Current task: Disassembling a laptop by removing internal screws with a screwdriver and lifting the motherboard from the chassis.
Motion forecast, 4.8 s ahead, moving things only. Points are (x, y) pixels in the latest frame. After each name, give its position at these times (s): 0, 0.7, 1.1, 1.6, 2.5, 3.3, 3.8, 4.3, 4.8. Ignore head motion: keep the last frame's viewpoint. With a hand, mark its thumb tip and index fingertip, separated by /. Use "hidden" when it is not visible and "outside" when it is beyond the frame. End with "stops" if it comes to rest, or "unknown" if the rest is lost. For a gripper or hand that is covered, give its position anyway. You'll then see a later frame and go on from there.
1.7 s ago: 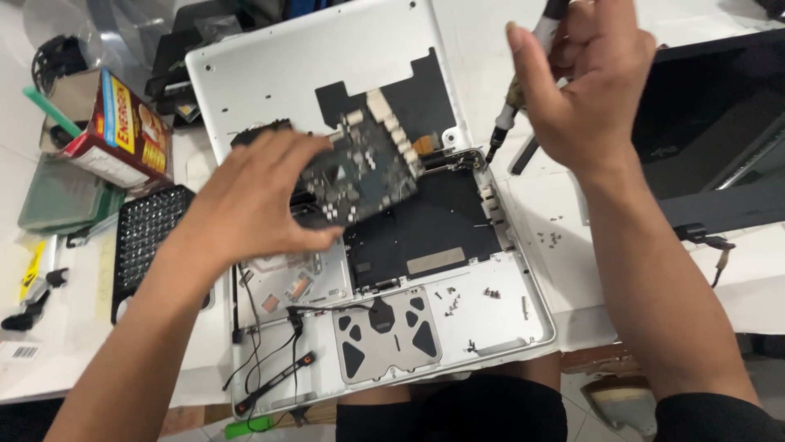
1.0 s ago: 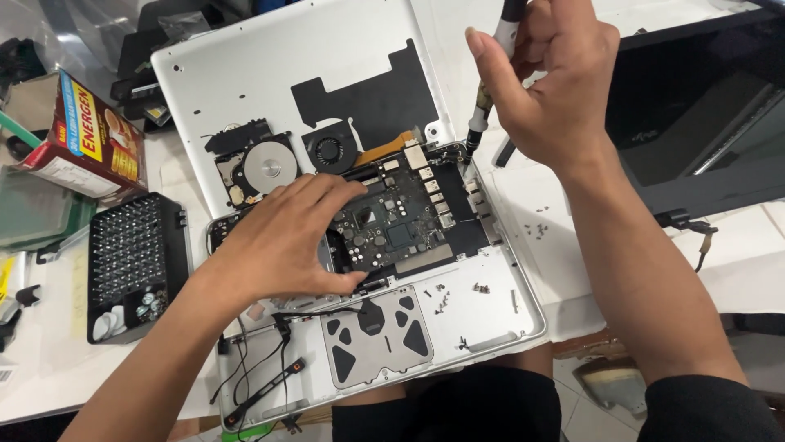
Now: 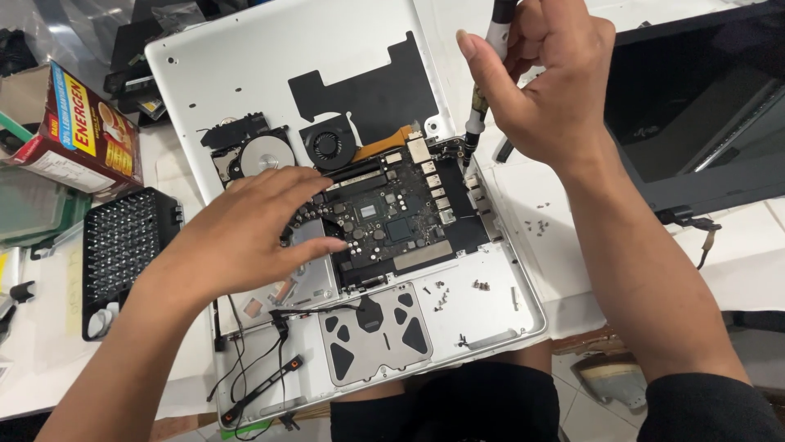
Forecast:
black and silver precision screwdriver: (483, 86) (440, 107) (418, 123) (424, 127) (419, 140) (447, 137) (456, 143) (453, 139) (451, 138)
left hand: (340, 249)/(331, 183) (385, 235)/(382, 180) (384, 217)/(394, 177) (355, 187)/(378, 161) (366, 190)/(379, 167) (363, 188)/(378, 165) (363, 188)/(377, 165) (360, 188)/(378, 164) (365, 191)/(376, 164)
right hand: (465, 30)/(505, 19) (416, 83)/(442, 40) (402, 109)/(425, 59) (419, 109)/(441, 66) (427, 147)/(427, 95) (436, 141)/(476, 80) (448, 131)/(473, 99) (452, 136)/(464, 104) (443, 119)/(461, 89)

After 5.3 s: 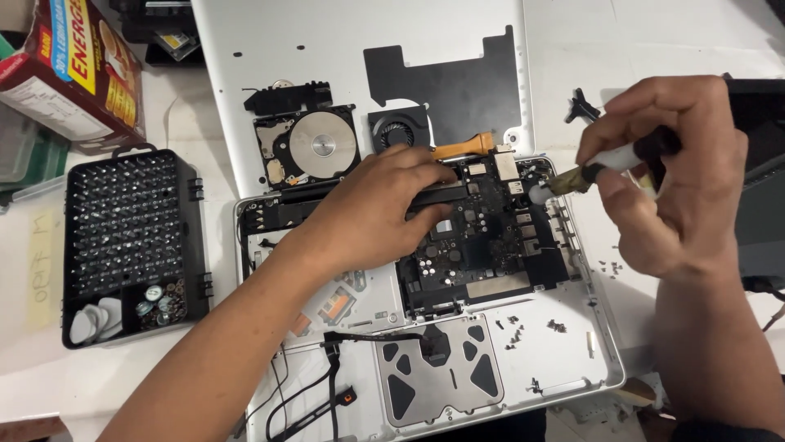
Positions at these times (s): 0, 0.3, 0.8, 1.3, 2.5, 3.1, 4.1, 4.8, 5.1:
black and silver precision screwdriver: (583, 176) (576, 172) (581, 174) (579, 174) (587, 167) (597, 163) (662, 165) (678, 166) (679, 165)
left hand: (451, 211)/(455, 177) (449, 210)/(453, 177) (452, 212)/(454, 180) (452, 213)/(453, 181) (449, 214)/(452, 183) (448, 216)/(452, 185) (557, 301)/(517, 302) (543, 324)/(538, 311) (536, 323)/(532, 312)
right hand: (608, 152)/(616, 110) (581, 136)/(610, 109) (596, 168)/(605, 138) (577, 160)/(606, 134) (576, 135)/(606, 126) (597, 125)/(616, 115) (684, 100)/(701, 96) (702, 99)/(726, 100) (705, 97)/(725, 100)

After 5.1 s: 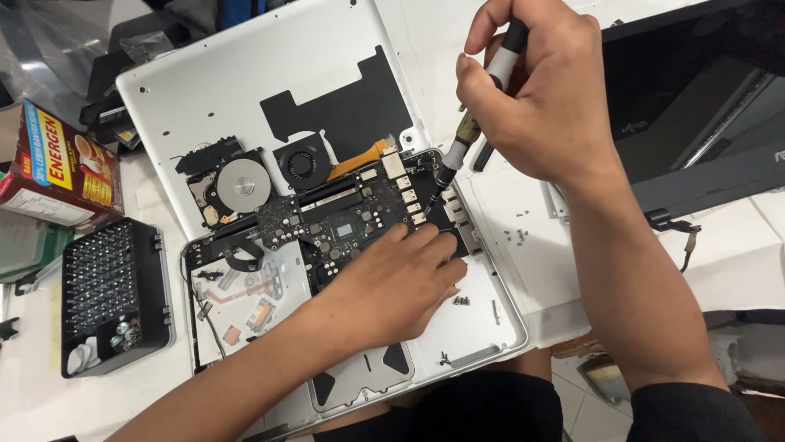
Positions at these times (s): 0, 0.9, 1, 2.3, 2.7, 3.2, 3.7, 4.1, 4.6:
black and silver precision screwdriver: (472, 120) (446, 125) (421, 151) (411, 170) stops
left hand: (449, 291)/(445, 282) (362, 242)/(359, 226) (362, 250)/(356, 220) (382, 253)/(392, 215) stops
right hand: (467, 59)/(476, 58) (422, 82)/(441, 83) (393, 122)/(410, 119) (382, 143)/(402, 141) (383, 140)/(405, 138) (383, 143)/(404, 139) (383, 145)/(403, 137) (382, 152)/(403, 136) (392, 177)/(407, 152)

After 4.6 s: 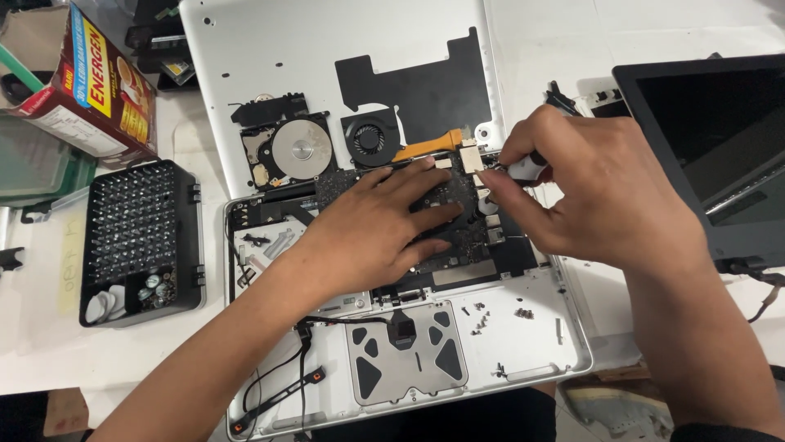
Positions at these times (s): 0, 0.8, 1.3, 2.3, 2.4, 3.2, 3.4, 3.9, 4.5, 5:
black and silver precision screwdriver: (515, 176) (510, 178) (518, 173) (524, 170) (524, 167) (520, 174) (521, 168) (529, 166) (525, 167) (560, 154)
left hand: (447, 250)/(459, 211) (448, 251)/(461, 211) (449, 252)/(459, 213) (448, 250)/(458, 212) (448, 250)/(458, 212) (448, 252)/(459, 214) (448, 251)/(458, 213) (470, 239)/(466, 222) (464, 234)/(451, 226) (467, 224)/(453, 212)
right hand: (489, 175)/(516, 152) (492, 188)/(508, 150) (477, 178)/(514, 150) (476, 165)/(523, 146) (488, 158)/(519, 145) (487, 185)/(514, 147) (495, 153)/(513, 138) (506, 156)/(520, 139) (498, 160)/(520, 138) (556, 110)/(566, 121)

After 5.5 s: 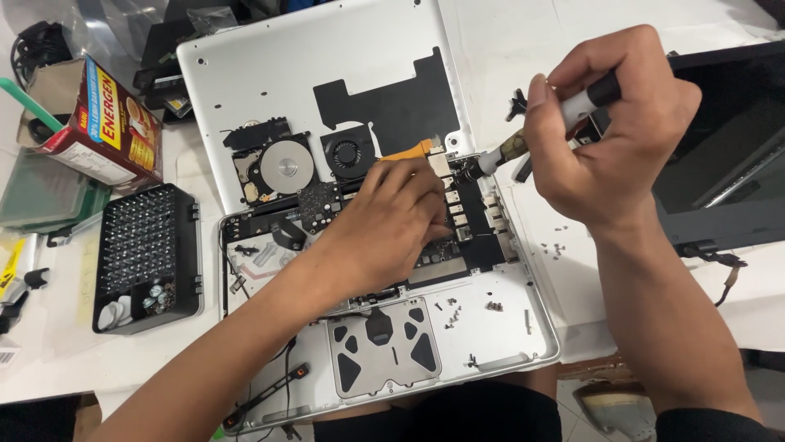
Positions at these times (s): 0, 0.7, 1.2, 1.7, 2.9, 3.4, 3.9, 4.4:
black and silver precision screwdriver: (537, 131) (577, 125) (564, 131) (575, 116) (449, 203) (431, 203) (422, 214) (411, 215)
left hand: (447, 232)/(432, 220) (480, 285)/(480, 278) (486, 288)/(490, 282) (426, 241)/(440, 216) (383, 256)/(409, 241) (391, 256)/(409, 238) (392, 258)/(411, 244) (393, 256)/(412, 245)
right hand: (546, 71)/(562, 85) (610, 37)/(627, 53) (590, 44)/(610, 57) (617, 33)/(625, 32) (445, 168)/(463, 165) (423, 194)/(441, 165) (391, 220)/(418, 195) (397, 214)/(397, 203)

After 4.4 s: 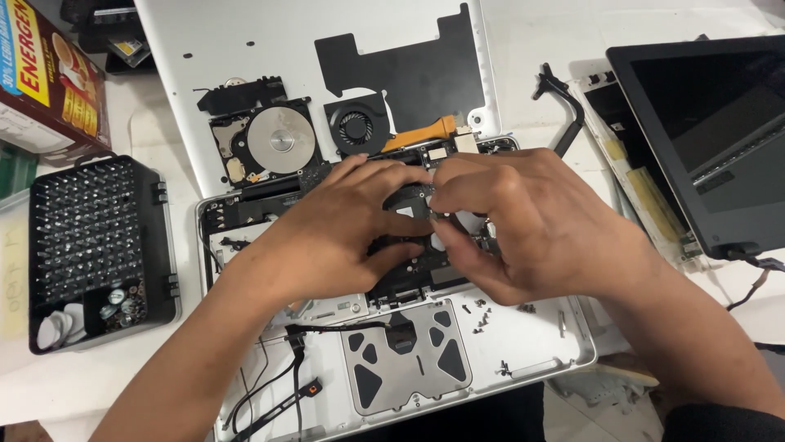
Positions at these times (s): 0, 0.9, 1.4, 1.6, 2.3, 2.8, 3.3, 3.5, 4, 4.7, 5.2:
black and silver precision screwdriver: (464, 221) (465, 231) (468, 227) (464, 223) (457, 224) (459, 218) (456, 219) (455, 221) (461, 214) (460, 222) (478, 207)
right hand: (441, 217)/(450, 207) (439, 221)/(452, 222) (446, 229)/(455, 209) (452, 233)/(458, 213) (449, 220)/(451, 209) (428, 208)/(451, 196) (441, 223)/(444, 197) (444, 224)/(448, 209) (427, 218)/(446, 188) (445, 228)/(450, 217) (457, 217)/(482, 193)

